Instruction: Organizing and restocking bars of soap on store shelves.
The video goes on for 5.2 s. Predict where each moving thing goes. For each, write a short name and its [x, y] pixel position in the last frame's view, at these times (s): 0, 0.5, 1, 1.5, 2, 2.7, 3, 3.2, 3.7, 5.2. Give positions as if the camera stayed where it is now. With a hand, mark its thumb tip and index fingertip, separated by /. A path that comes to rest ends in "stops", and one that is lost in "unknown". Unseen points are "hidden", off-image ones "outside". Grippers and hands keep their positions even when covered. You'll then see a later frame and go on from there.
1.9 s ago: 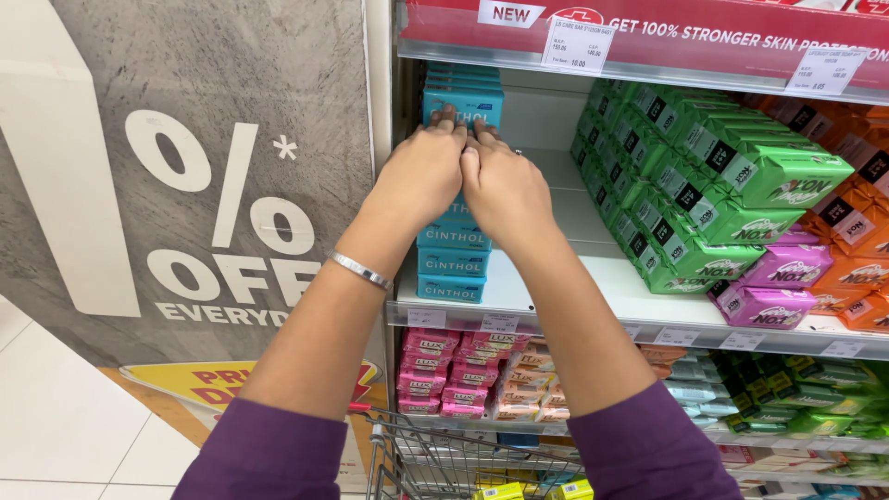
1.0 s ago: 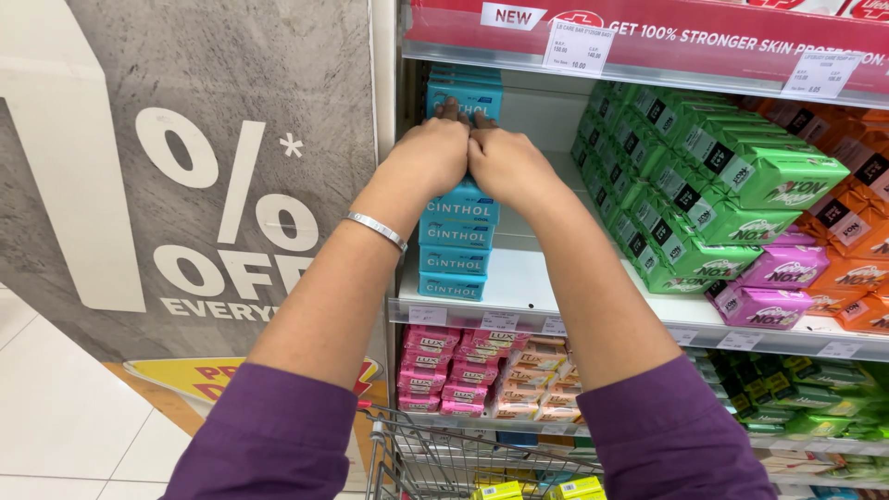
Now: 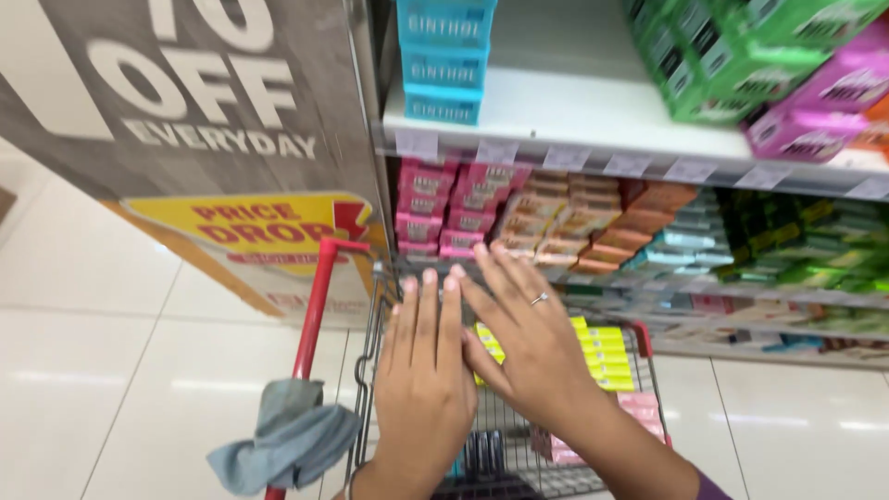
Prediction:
blue Cinthol soap multipack: [456, 464] [456, 464] [456, 464] [456, 464] [438, 456] [438, 440] [447, 424] [456, 407] [501, 408] [507, 433]
left hand: [456, 340]/[447, 282] [450, 405]/[439, 381] [434, 459]/[431, 432] [428, 462]/[434, 432] [434, 450]/[433, 448] [430, 450]/[431, 441] [435, 456]/[430, 426] [452, 441]/[433, 406] [487, 436]/[461, 381] [506, 439]/[471, 376]
right hand: [461, 333]/[460, 270] [450, 402]/[451, 374] [441, 449]/[434, 431] [445, 461]/[438, 427] [445, 452]/[444, 440] [446, 466]/[444, 429] [449, 451]/[448, 414] [459, 426]/[471, 385] [502, 431]/[503, 377] [562, 401]/[510, 362]

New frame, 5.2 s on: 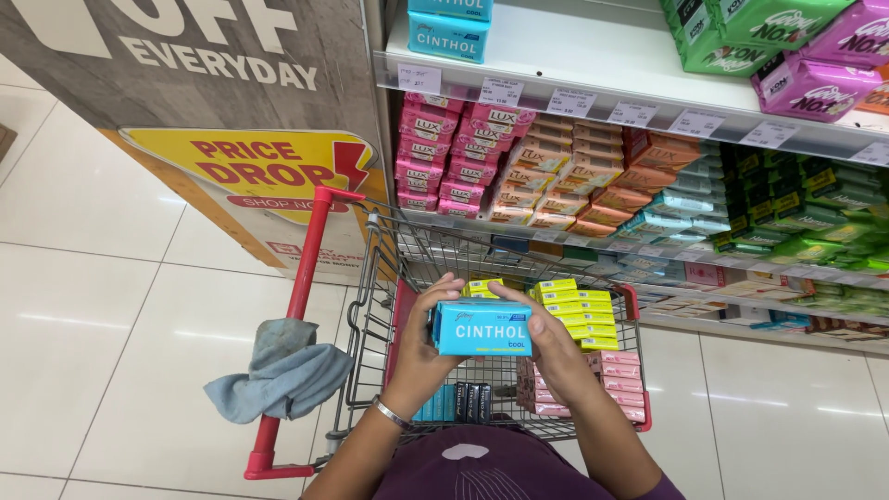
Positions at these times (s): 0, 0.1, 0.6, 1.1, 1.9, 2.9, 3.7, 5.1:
blue Cinthol soap multipack: [482, 328] [481, 328] [482, 272] outside outside hidden hidden hidden
left hand: [486, 355]/[457, 296] [485, 355]/[456, 298] [470, 289]/[433, 211] outside outside [464, 318]/[459, 297] [439, 417]/[443, 394] [442, 409]/[441, 405]
right hand: [535, 316]/[494, 290] [534, 316]/[493, 290] [498, 300]/[503, 246] outside outside [470, 313]/[467, 289] [445, 407]/[444, 397] [450, 409]/[450, 385]

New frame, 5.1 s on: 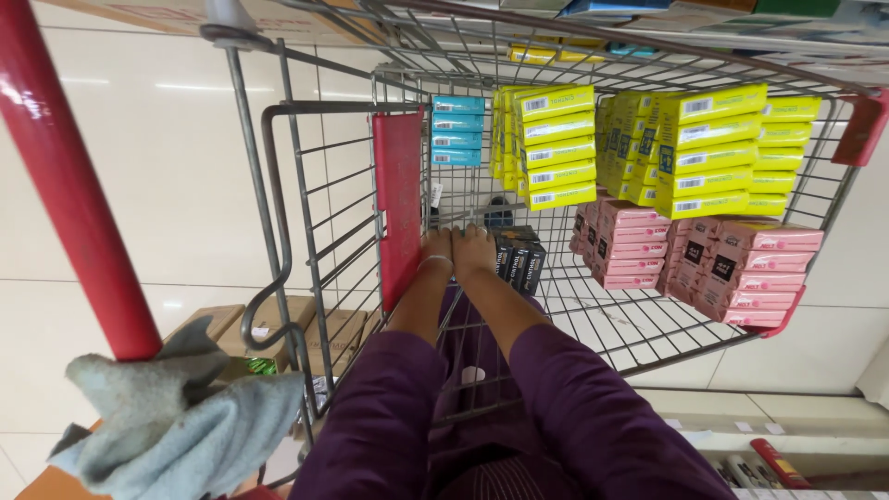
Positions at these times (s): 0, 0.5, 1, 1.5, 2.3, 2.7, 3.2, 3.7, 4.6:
blue Cinthol soap multipack: [456, 253] [456, 239] [516, 371] outside outside outside hidden hidden hidden
left hand: [447, 241]/[446, 233] [449, 259]/[439, 223] [492, 384]/[452, 306] outside outside outside/[461, 478] unknown
right hand: [459, 261]/[457, 229] [454, 267]/[460, 206] [540, 410]/[572, 312] outside outside outside/[591, 445] unknown

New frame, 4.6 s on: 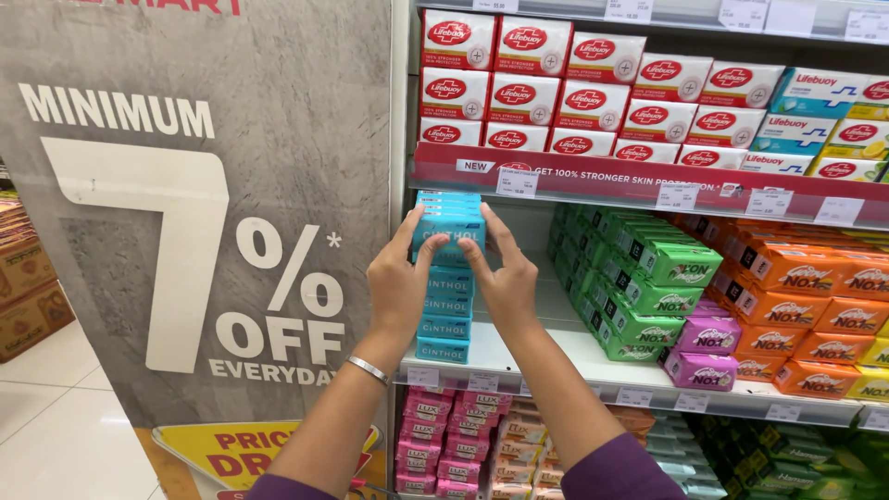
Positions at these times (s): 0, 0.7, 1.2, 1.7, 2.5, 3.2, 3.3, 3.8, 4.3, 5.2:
blue Cinthol soap multipack: [449, 225] [452, 230] [479, 217] [456, 237] [453, 239] [453, 238] [454, 237] [449, 237] [443, 230] [443, 229]
left hand: [443, 239]/[420, 205] [446, 244]/[422, 209] [455, 234]/[436, 210] [430, 247]/[418, 222] [426, 250]/[418, 233] [443, 256]/[414, 228] [445, 256]/[414, 228] [433, 250]/[410, 220] [436, 250]/[421, 230] [458, 247]/[437, 239]
right hand: [460, 245]/[484, 208] [445, 261]/[487, 205] [480, 235]/[514, 193] [446, 262]/[488, 223] [462, 251]/[489, 228] [463, 248]/[482, 213] [464, 247]/[483, 214] [457, 243]/[476, 226] [457, 234]/[474, 237] [473, 234]/[474, 236]

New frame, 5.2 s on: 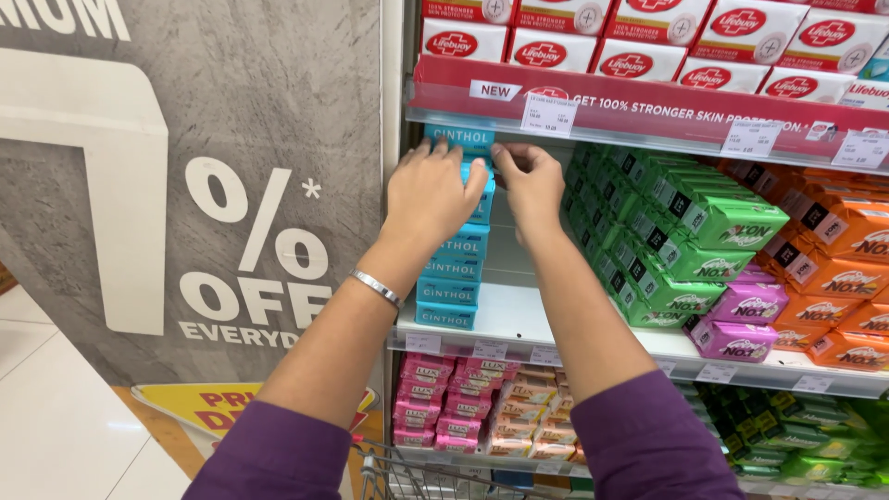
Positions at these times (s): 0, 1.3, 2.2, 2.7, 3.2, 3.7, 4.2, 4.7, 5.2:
left hand: [479, 163]/[452, 151] outside outside outside outside outside outside outside outside
right hand: [496, 146]/[496, 149] outside outside outside outside outside outside outside outside

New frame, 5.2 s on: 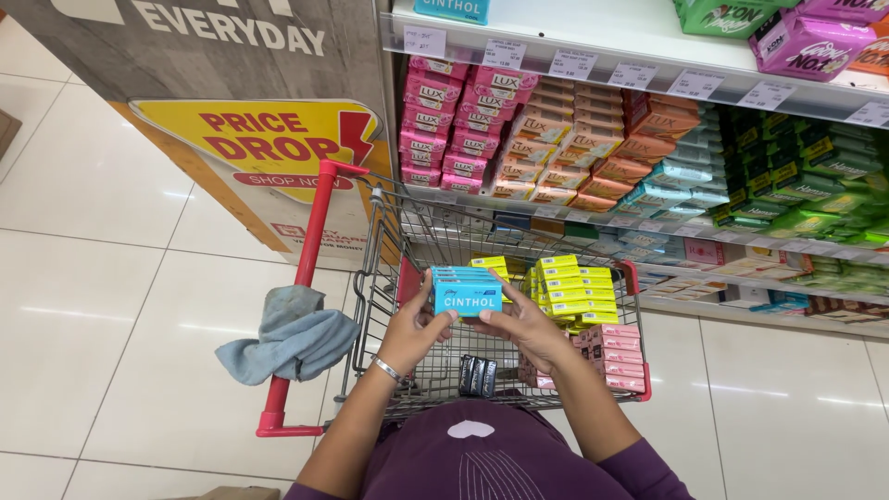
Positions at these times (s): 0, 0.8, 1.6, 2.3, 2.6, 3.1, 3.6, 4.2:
blue Cinthol soap multipack: [467, 293] [479, 60] outside outside outside outside outside outside
left hand: [452, 315]/[427, 270] [456, 135]/[409, 15] outside outside outside outside outside outside
right hand: [484, 314]/[488, 272] [487, 141]/[550, 30] outside outside outside outside outside outside

